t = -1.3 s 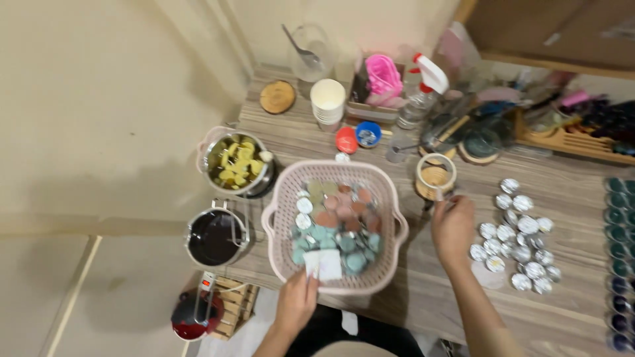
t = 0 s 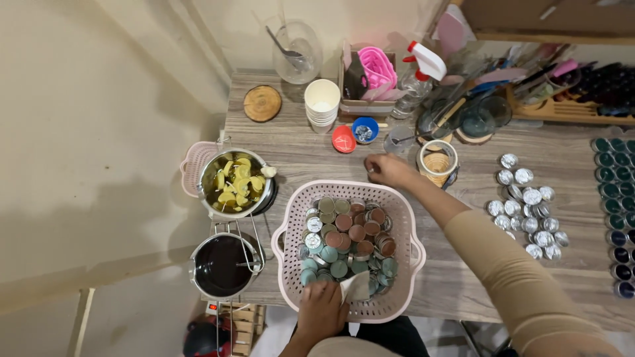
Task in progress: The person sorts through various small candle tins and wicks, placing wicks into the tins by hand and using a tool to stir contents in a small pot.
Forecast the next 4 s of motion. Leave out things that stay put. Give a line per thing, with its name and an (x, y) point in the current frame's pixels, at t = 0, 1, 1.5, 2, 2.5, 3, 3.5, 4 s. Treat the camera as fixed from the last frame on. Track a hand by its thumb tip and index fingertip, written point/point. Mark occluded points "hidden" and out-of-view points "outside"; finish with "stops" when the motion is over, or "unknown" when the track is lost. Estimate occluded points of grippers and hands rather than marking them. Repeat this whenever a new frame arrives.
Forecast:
folded white tissue: (355, 288) (340, 244) (446, 221) (480, 235) (452, 246) (462, 249) stops
small silver candle tin: (372, 167) (428, 216) (497, 236) (488, 234) (481, 232) (481, 232) (481, 232) hidden
left hand: (347, 303)/(339, 288) (356, 262)/(348, 256) (488, 244)/(478, 237) (495, 265)/(474, 242) (449, 259)/(436, 230) (474, 261)/(456, 232) (558, 272)/(548, 244) (613, 256)/(609, 230)
right hand: (369, 176)/(370, 169) (427, 248)/(432, 223) (518, 258)/(533, 230) (527, 237)/(518, 231) (496, 259)/(498, 252) (582, 253)/(621, 235) (569, 233)/(575, 217) (626, 231)/(624, 224)

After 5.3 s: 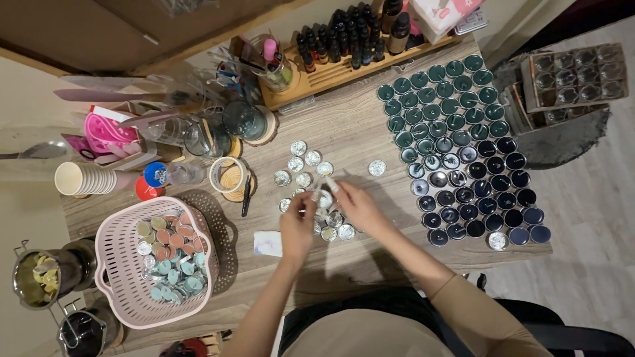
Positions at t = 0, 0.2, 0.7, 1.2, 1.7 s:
small silver candle tin: (323, 198) (327, 203) (342, 203) (371, 198) hidden
left hand: (311, 199)/(311, 196) (322, 207)/(323, 204) (336, 206)/(331, 195) (329, 215)/(317, 199) (331, 220)/(319, 205)
right hand: (337, 191)/(333, 181) (336, 203)/(331, 198) (352, 206)/(347, 199) (379, 215)/(380, 194) (362, 224)/(362, 194)

